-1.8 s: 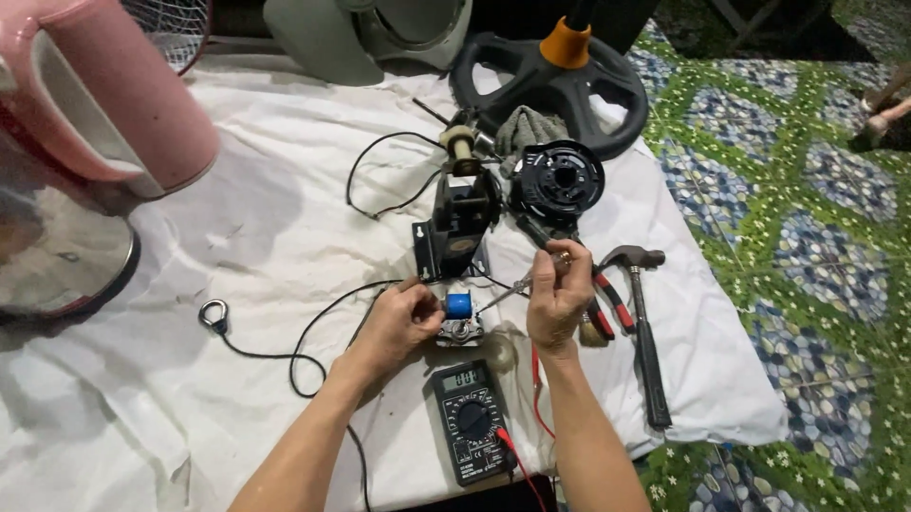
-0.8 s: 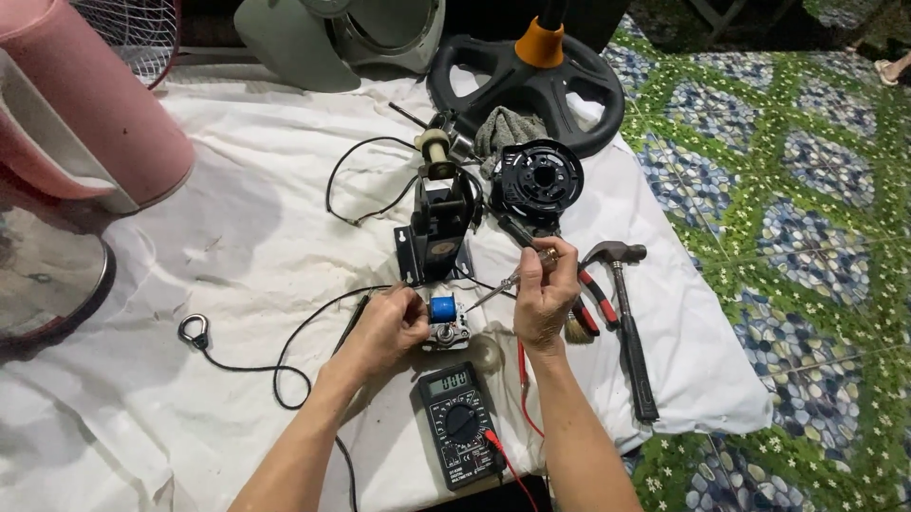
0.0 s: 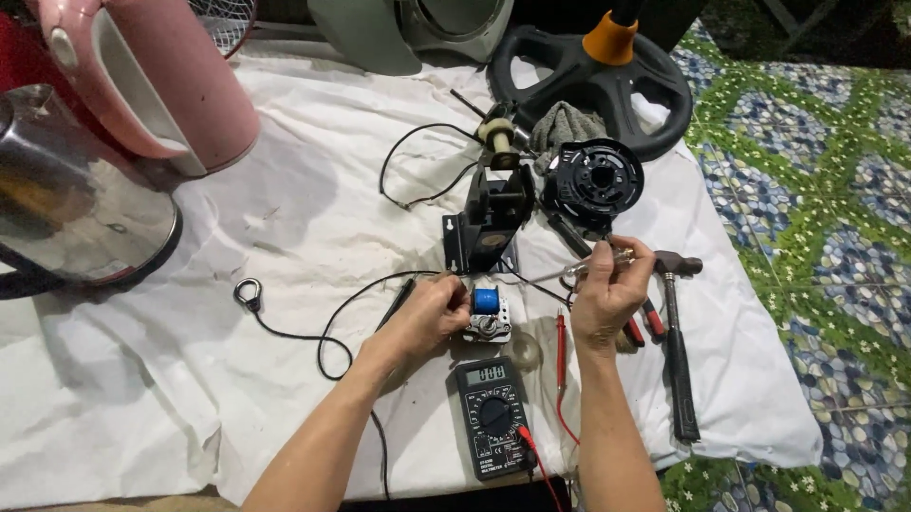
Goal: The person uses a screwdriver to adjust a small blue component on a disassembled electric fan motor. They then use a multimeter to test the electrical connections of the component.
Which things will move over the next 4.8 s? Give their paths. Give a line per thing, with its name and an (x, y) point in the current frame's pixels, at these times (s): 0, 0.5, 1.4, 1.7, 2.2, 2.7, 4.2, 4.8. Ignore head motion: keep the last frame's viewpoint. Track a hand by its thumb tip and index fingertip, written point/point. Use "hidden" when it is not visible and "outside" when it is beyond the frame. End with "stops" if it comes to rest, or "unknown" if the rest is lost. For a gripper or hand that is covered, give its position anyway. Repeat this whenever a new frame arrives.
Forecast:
thin screwdriver with clear handle: (576, 267) hidden hidden hidden (520, 266) stops
red multimeter probe: (561, 350) (561, 350) (561, 350) (561, 350) (561, 350) (561, 350) (556, 290) (542, 289)
black multimeter probe: (397, 302) (397, 302) (397, 302) (397, 302) (397, 302) (397, 302) (393, 304) (414, 311)
left hand: (475, 327)/(466, 321) (472, 306)/(462, 300) (480, 286)/(472, 279) (472, 285)/(466, 277) (468, 283)/(464, 279) (468, 285)/(466, 281) (391, 318)/(386, 299) (412, 351)/(426, 320)
right hand: (606, 242)/(614, 240) (565, 254)/(572, 255) (475, 290)/(473, 284) (507, 290)/(502, 281) (502, 313)/(500, 304) (499, 317)/(502, 304) (562, 286)/(557, 285) (548, 276)/(539, 284)

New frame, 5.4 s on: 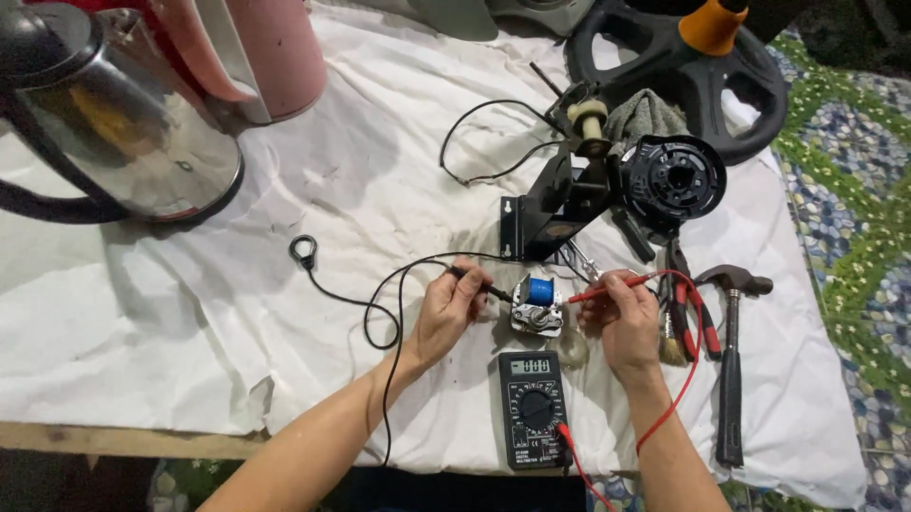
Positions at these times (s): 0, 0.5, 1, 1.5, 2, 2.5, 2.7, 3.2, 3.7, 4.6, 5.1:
right hand: (615, 275)/(604, 282) (615, 278)/(603, 288) (608, 278)/(594, 290) (610, 279)/(597, 290) (610, 281)/(598, 291) (595, 285)/(583, 289) (599, 284)/(587, 291) (608, 281)/(596, 286) (604, 283)/(593, 285) stops

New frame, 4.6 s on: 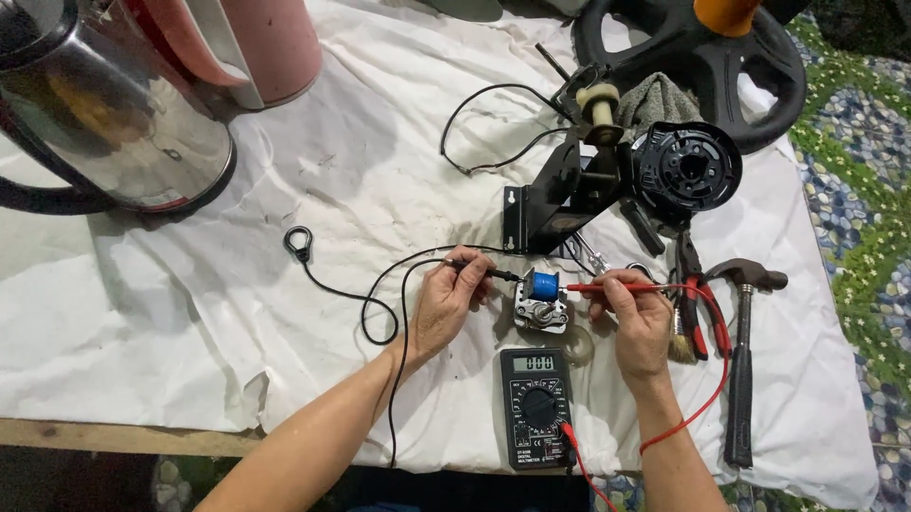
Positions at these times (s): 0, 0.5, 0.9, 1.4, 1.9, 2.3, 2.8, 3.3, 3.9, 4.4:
left hand: (485, 259)/(494, 271) (492, 262)/(499, 271) stops

